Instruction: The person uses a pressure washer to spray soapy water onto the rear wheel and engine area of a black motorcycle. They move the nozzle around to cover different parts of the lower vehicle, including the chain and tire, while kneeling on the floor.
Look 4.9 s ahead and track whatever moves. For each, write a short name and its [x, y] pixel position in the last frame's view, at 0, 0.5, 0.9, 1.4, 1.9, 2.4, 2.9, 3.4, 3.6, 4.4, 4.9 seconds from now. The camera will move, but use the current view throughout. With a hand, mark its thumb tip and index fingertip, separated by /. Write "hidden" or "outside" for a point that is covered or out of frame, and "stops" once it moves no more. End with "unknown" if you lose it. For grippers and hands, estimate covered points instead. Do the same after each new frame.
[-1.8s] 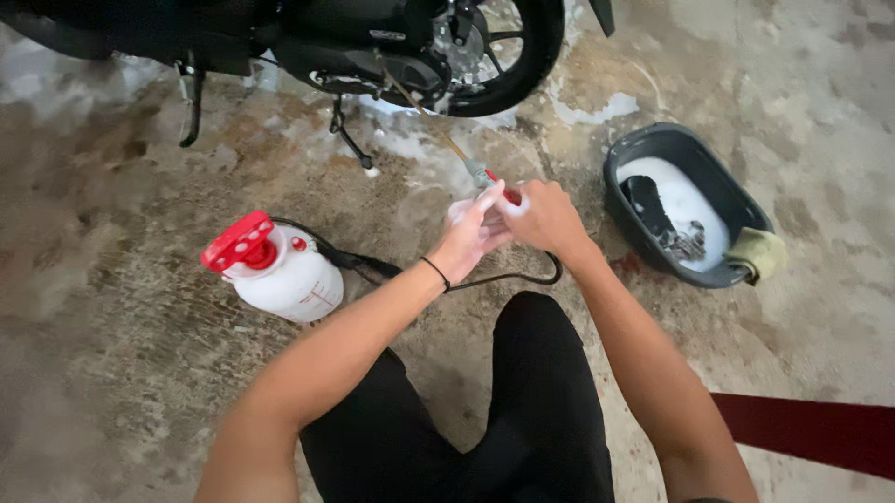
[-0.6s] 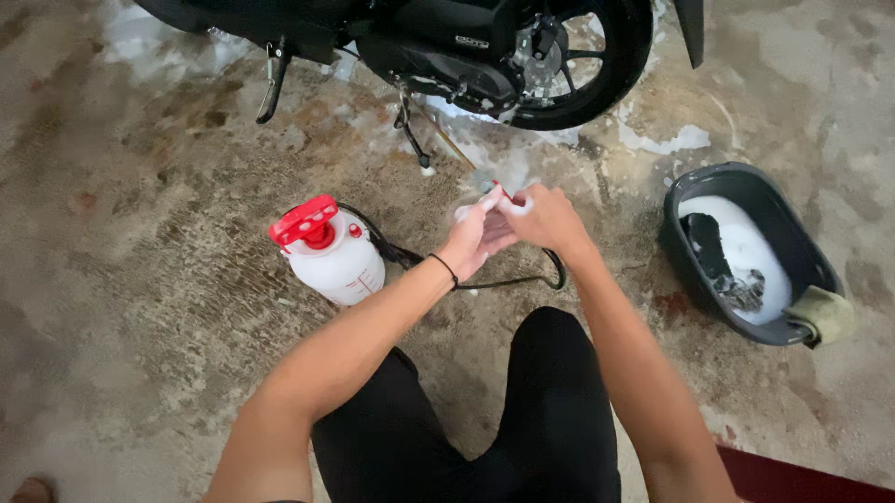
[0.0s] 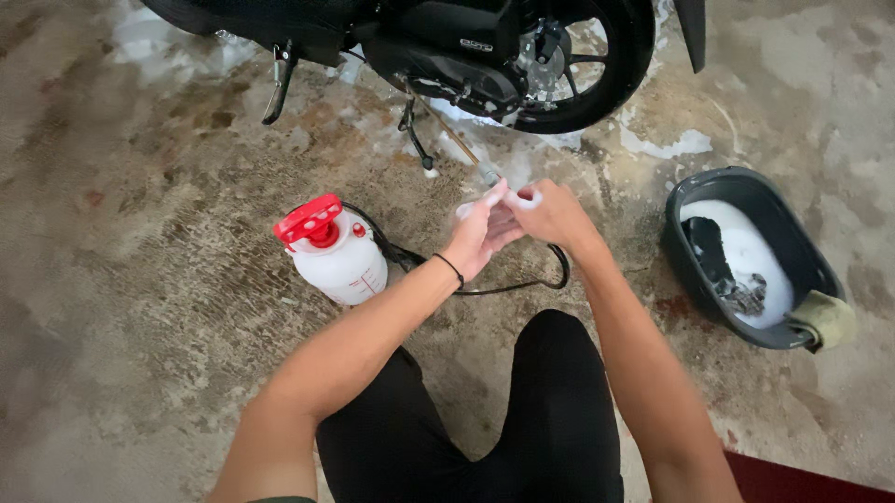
brass spray wand with red handle and black hose: [484, 169] [472, 169] [471, 174] [461, 167] [480, 181] [496, 192] [539, 212] [594, 204] [608, 202] [609, 204] [589, 194]
left hand: [502, 181]/[518, 198] [483, 180]/[498, 194] [480, 186]/[500, 196] [471, 181]/[490, 190] [490, 194]/[505, 203] [507, 213]/[529, 223] [554, 235]/[572, 248] [605, 230]/[627, 244] [627, 238]/[634, 251] [630, 242]/[633, 256] [605, 231]/[612, 242]
right hand: [505, 194]/[519, 209] [484, 191]/[511, 193] [485, 199]/[511, 195] [472, 193]/[502, 188] [491, 206]/[526, 208] [509, 225]/[543, 230] [561, 250]/[582, 258] [623, 224]/[614, 249] [639, 224]/[634, 259] [645, 225]/[648, 265] [618, 216]/[615, 249]

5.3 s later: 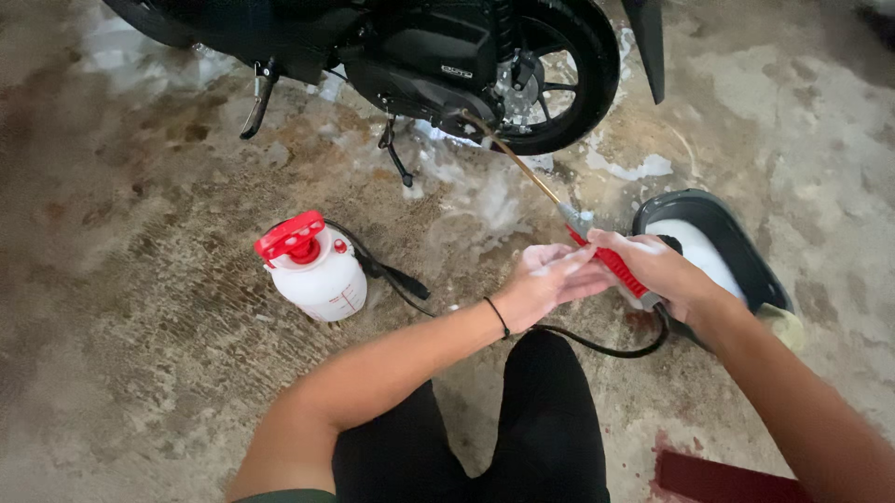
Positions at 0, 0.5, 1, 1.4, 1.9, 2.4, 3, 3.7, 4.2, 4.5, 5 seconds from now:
brass spray wand with red handle and black hose: [566, 212] [542, 202] [522, 187] [509, 175] [542, 189] [570, 221] stops
left hand: [585, 250]/[591, 260] [558, 237]/[568, 244] [537, 225]/[549, 226] [523, 212]/[536, 212] [552, 231]/[560, 237] [580, 258]/[587, 268] stops
right hand: [595, 233]/[594, 266] [566, 218]/[575, 254] [544, 203]/[547, 237] [528, 191]/[532, 221] [561, 210]/[560, 243] [587, 241]/[581, 273] [585, 243]/[582, 277] [589, 243]/[585, 276] [587, 243]/[582, 275] stops

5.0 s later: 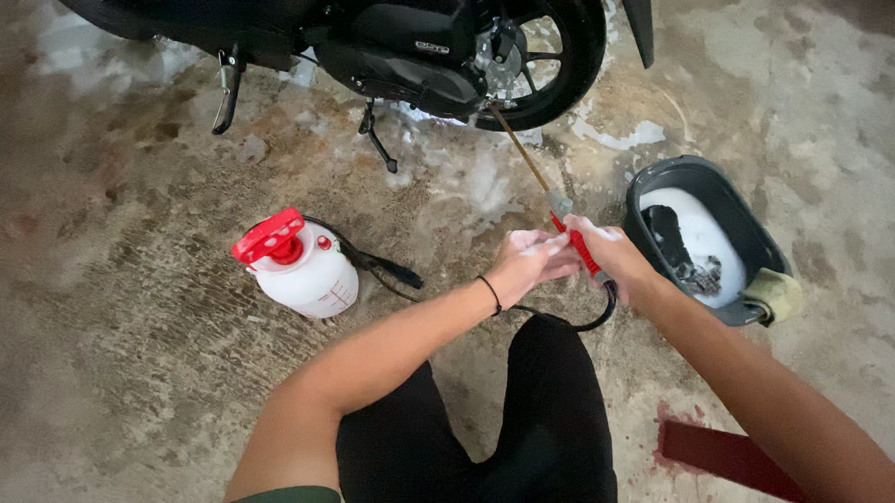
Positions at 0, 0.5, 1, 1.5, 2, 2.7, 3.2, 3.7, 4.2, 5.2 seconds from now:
brass spray wand with red handle and black hose: [554, 198] [540, 189] [502, 180] [470, 140] [453, 134] [483, 150] [499, 149] [508, 149] [518, 155] [533, 164]
left hand: [563, 236]/[572, 243] [541, 198]/[565, 223] [523, 180]/[530, 192] [487, 144]/[498, 152] [470, 137]/[481, 147] [507, 160]/[514, 175] [523, 161]/[530, 180] [534, 162]/[539, 181] [543, 167]/[550, 189] [558, 175]/[558, 193]
right hand: [569, 217]/[569, 254] [556, 212]/[567, 234] [526, 212]/[544, 209] [497, 177]/[505, 173] [476, 158]/[500, 163] [507, 181]/[527, 185] [522, 181]/[544, 185] [527, 185]/[553, 188] [535, 188]/[559, 193] [551, 198]/[581, 207]

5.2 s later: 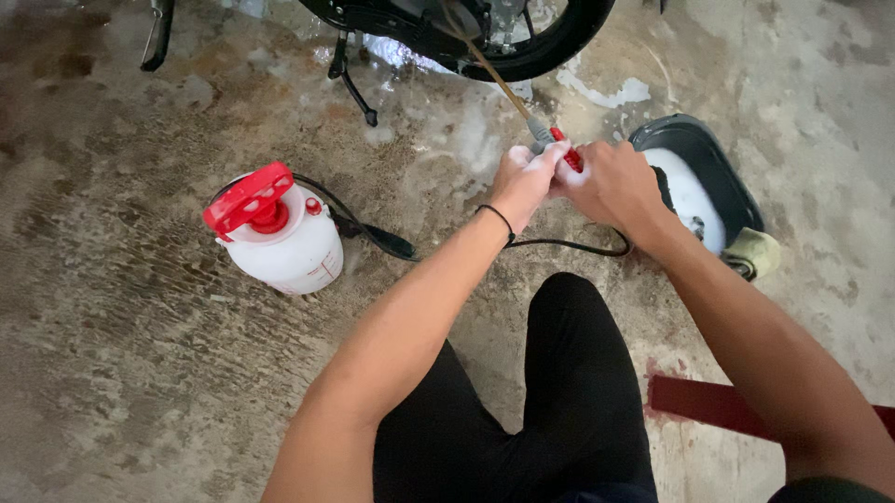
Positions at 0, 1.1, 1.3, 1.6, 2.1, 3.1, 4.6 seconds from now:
brass spray wand with red handle and black hose: [537, 129] [543, 141] [539, 154] [523, 167] [501, 181] [459, 183] [430, 176]
left hand: [563, 141]/[560, 161] [568, 156]/[566, 177] [562, 167]/[557, 187] [551, 182]/[550, 199] [519, 196]/[512, 211] [466, 196]/[458, 213] [434, 193]/[417, 195]
right hand: [557, 166]/[585, 177] [561, 181]/[587, 190] [558, 187]/[581, 199] [540, 206]/[559, 218] [511, 205]/[494, 234] [462, 200]/[445, 216] [433, 197]/[418, 225]

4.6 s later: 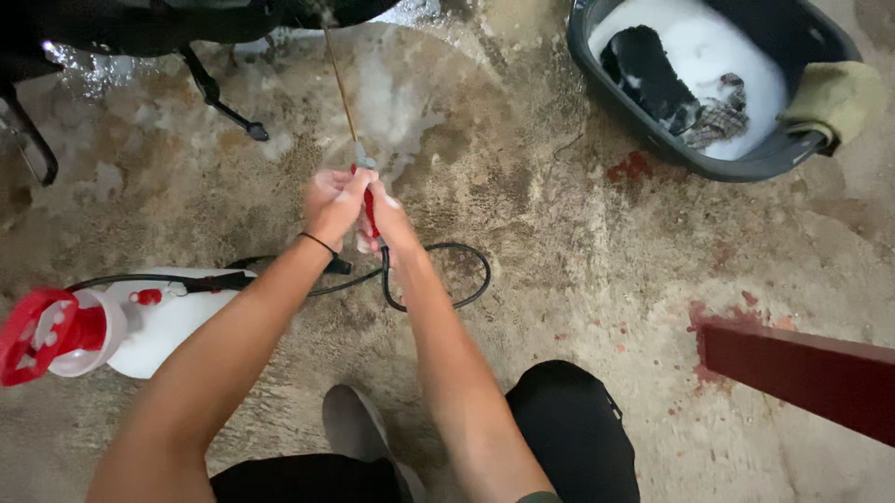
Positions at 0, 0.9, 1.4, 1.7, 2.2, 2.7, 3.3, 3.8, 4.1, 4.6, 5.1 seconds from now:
brass spray wand with red handle and black hose: [359, 152] [362, 148] [366, 150] [369, 148] [378, 144] [382, 155] [397, 152] [427, 148] [426, 141] [410, 139] [404, 138]
left hand: [370, 171]/[360, 180] [371, 167]/[372, 190] [377, 172]/[375, 193] [379, 167]/[377, 188] [378, 163]/[388, 185] [383, 168]/[395, 188] [402, 169]/[411, 190] [430, 175]/[430, 177] [430, 180]/[425, 172] [422, 175]/[416, 165] [418, 177]/[411, 166]
right hand: [376, 175]/[368, 216] [378, 172]/[372, 218] [384, 171]/[376, 213] [386, 170]/[377, 213] [387, 169]/[376, 208] [389, 176]/[388, 208] [409, 184]/[409, 206] [429, 190]/[426, 200] [428, 192]/[421, 191] [422, 190]/[418, 184] [419, 191]/[411, 189]

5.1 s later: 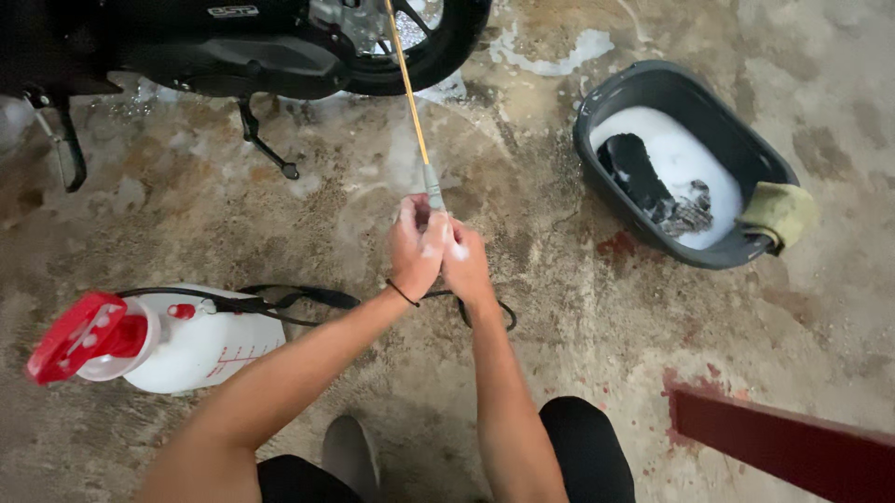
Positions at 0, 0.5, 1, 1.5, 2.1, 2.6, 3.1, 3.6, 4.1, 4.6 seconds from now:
brass spray wand with red handle and black hose: [431, 180] [415, 180] [420, 180] [440, 176] [432, 190] [410, 210] [389, 188] [405, 192] stops
left hand: [439, 214]/[432, 205] [428, 213]/[421, 204] [428, 210]/[423, 206] [447, 200]/[446, 187] [444, 219]/[441, 191] [410, 269]/[416, 231] [393, 235]/[399, 229] [393, 225]/[396, 228] stops
right hand: [439, 226]/[428, 225] [429, 225]/[424, 229] [434, 219]/[427, 232] [456, 211]/[457, 224] [458, 224]/[476, 215] outside outside outside outside outside

